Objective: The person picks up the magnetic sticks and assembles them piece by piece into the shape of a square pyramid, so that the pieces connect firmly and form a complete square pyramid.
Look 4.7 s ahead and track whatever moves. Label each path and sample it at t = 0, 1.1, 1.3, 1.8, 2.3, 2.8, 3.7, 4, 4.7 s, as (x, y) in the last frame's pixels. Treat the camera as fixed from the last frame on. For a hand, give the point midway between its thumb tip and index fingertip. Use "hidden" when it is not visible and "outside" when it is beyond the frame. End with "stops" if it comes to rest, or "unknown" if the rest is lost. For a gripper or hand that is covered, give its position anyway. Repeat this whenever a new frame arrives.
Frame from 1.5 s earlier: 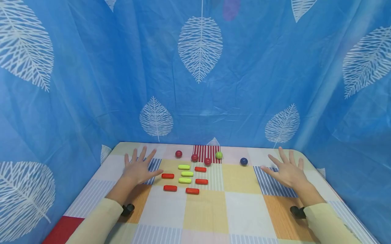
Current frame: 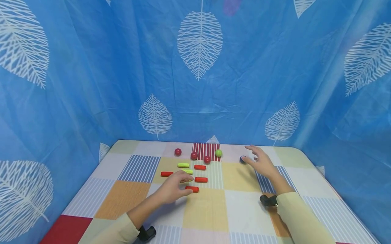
blue magnetic ball: (242, 160) (243, 160) (243, 160) (242, 161) (240, 173) (234, 189) (228, 201) stops
red magnetic stick: (192, 189) (192, 189) (192, 189) (195, 190) (205, 191) (211, 196) (216, 202) (217, 202) (217, 198)
left hand: (195, 187) (193, 191) (192, 192) (196, 192) (206, 194) (211, 199) (216, 204) (217, 205) (211, 163)
right hand: (245, 152) (244, 159) (244, 159) (242, 161) (240, 173) (236, 190) (230, 203) stops

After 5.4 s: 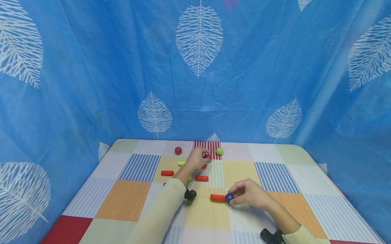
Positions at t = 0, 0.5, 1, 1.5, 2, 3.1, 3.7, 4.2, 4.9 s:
blue magnetic ball: (230, 198) (230, 196) (230, 196) (230, 197) (231, 197) (231, 196) (230, 196) (232, 200) (235, 206)
red magnetic ball: (207, 157) (207, 158) (208, 159) (209, 160) (211, 170) (207, 194) (206, 195) (206, 196) (215, 189)
left hand: (211, 157) (212, 158) (212, 160) (213, 161) (214, 172) (210, 196) (208, 195) (188, 185) (175, 189)
right hand: (231, 201) (231, 199) (231, 199) (231, 198) (231, 198) (232, 198) (229, 196) (219, 196) (222, 196)

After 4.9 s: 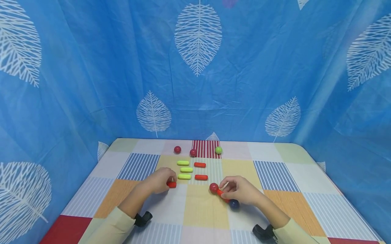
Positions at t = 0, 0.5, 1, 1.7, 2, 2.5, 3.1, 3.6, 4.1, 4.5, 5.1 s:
blue magnetic ball: (234, 204) (237, 208) (233, 211) (230, 211) (230, 211) (230, 211) (229, 211) (229, 211) (229, 211) (231, 210) (232, 210)
red magnetic ball: (214, 188) (221, 187) (223, 187) (223, 187) (224, 187) (224, 187) (224, 186) (226, 186) stops
red magnetic stick: (171, 184) (180, 186) (193, 188) (201, 188) (205, 187) (210, 185) (213, 185) (217, 187) stops
left hand: (174, 188) (183, 190) (196, 191) (205, 191) (208, 190) (213, 189) (216, 188) (219, 190) (218, 188) (218, 166) (219, 151)
right hand: (222, 195) (226, 196) (227, 199) (226, 199) (227, 199) (227, 199) (227, 199) (227, 198) (227, 198) stops

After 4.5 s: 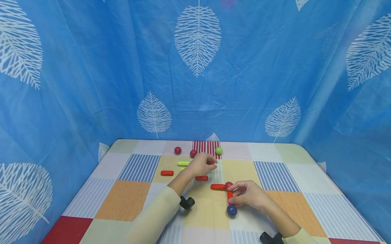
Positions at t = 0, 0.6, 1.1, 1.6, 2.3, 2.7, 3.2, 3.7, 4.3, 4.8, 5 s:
green magnetic ball: (219, 150) (219, 150) (219, 150) (219, 150) (220, 152) (219, 160) (213, 172) (207, 181) (207, 185) stops
left hand: (219, 167) (219, 152) (221, 149) (222, 150) (224, 152) (222, 161) (218, 174) (211, 184) stops
right hand: (230, 198) (230, 198) (231, 197) (230, 197) (230, 198) (231, 198) (231, 198) (232, 198) (231, 198) (232, 195) (232, 189)

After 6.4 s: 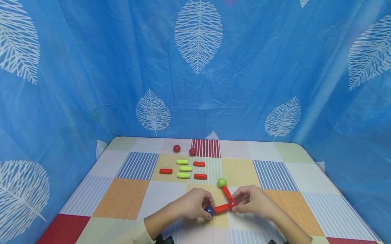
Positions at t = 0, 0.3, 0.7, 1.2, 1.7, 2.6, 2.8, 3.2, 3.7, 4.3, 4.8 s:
red magnetic ball: (233, 204) (232, 211) stops
red magnetic stick: (200, 176) (200, 176) (200, 176) (200, 176) (202, 177) (201, 177) (202, 176) (211, 183) (216, 185) stops
left hand: (213, 216) (209, 213) (209, 213) (206, 182) (206, 177) (203, 179) (204, 179) (213, 186) (217, 189) (212, 172) (198, 150)
right hand: (234, 207) (232, 214) (232, 214) (232, 191) (228, 187) stops

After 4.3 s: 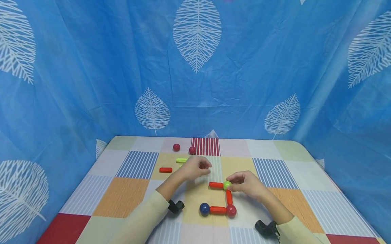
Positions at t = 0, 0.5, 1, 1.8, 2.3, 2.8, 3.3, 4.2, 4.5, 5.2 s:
red magnetic ball: (192, 150) (192, 150) (194, 150) (194, 151) (201, 160) (205, 178) (203, 184) stops
left hand: (212, 171) (198, 148) (198, 151) (199, 152) (204, 162) (208, 179) (206, 184) (193, 175) (178, 168) (171, 172)

